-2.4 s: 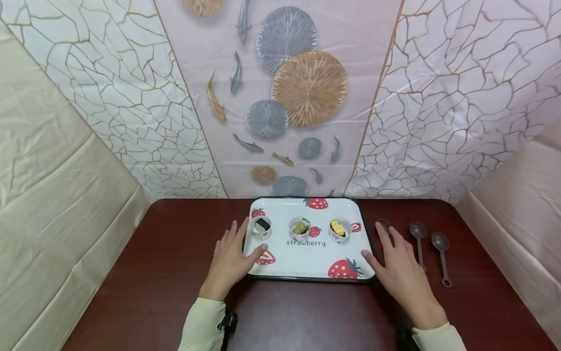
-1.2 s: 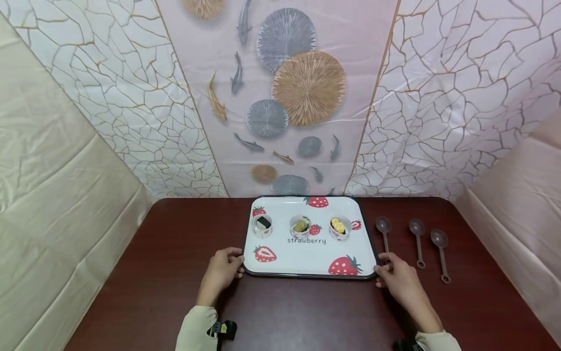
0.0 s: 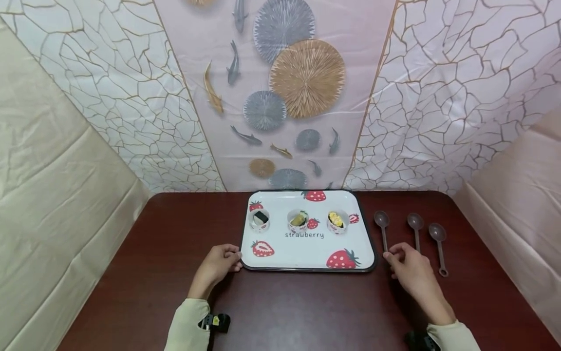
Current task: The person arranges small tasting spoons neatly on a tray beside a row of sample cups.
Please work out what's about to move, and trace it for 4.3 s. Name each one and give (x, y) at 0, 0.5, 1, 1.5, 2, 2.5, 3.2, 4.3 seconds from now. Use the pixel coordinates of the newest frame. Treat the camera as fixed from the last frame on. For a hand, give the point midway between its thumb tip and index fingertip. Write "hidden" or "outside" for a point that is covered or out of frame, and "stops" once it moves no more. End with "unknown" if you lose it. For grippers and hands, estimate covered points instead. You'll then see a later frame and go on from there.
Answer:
brown plastic spoon: (384, 233) (384, 233) (382, 234) (378, 233) (377, 232) (374, 224) (357, 218) (323, 211)
right hand: (392, 252) (395, 246) (391, 247) (389, 248) (387, 244) (380, 235) (366, 231) (331, 230)

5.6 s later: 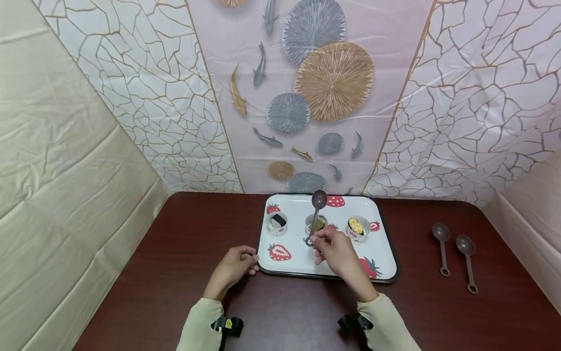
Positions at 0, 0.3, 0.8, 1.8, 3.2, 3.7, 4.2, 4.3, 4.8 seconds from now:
brown plastic spoon: (315, 217) (311, 219) (302, 220) (295, 227) stops
right hand: (316, 238) (313, 239) (305, 238) (300, 243) (307, 243) (336, 245) (357, 250) (358, 250) (376, 251)

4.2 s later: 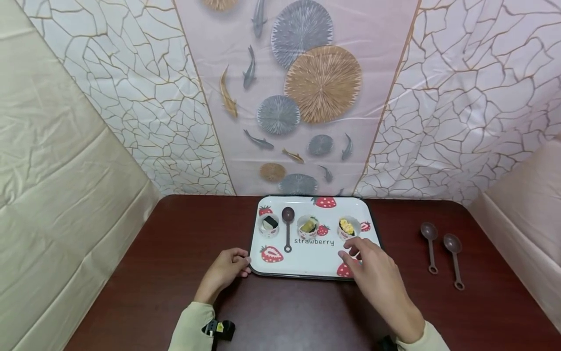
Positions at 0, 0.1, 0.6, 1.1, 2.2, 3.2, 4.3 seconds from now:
right hand: (347, 250) (348, 249) (366, 250) (405, 254) (437, 272) (433, 270) (418, 256)

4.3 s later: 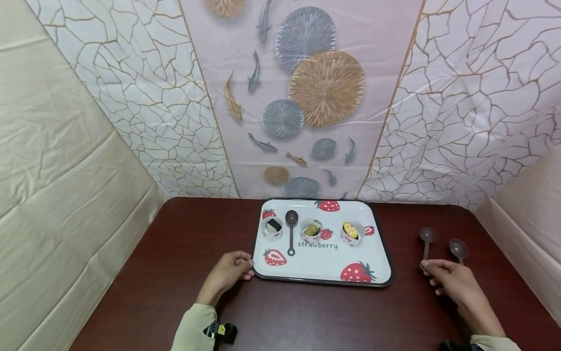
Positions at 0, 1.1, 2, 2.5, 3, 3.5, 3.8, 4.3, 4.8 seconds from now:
brown plastic spoon: (426, 251) (397, 228) (366, 216) (351, 212) (337, 222) (335, 229) stops
right hand: (423, 261) (397, 245) (370, 237) (357, 232) (346, 242) (343, 248) stops

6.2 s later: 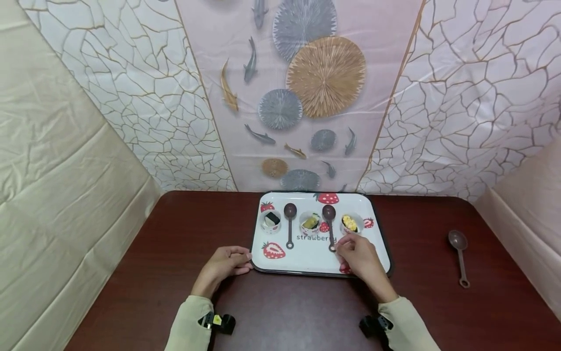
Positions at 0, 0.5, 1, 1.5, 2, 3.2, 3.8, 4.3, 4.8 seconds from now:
brown plastic spoon: (461, 257) (461, 257) (461, 257) (461, 257) (462, 258) (460, 257) (462, 258) (459, 252) (442, 237)
right hand: (343, 245) (365, 242) (423, 252) (468, 265) (475, 273) (466, 279) (460, 270) (460, 264) (442, 257)

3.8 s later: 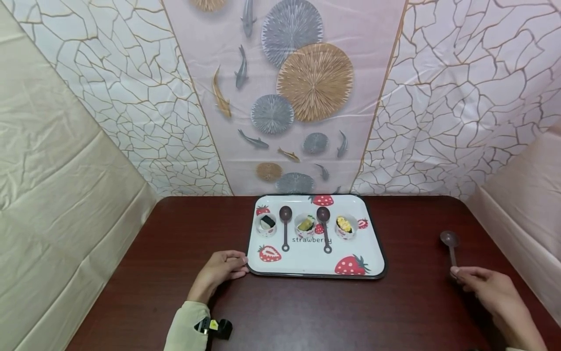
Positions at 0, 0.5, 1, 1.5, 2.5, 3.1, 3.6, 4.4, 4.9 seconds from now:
brown plastic spoon: (452, 255) (448, 249) (431, 235) (413, 227) (381, 219) (370, 223) (365, 225) (360, 228) (360, 227)
right hand: (452, 268) (451, 262) (434, 255) (418, 248) (388, 239) (377, 244) (373, 245) stops

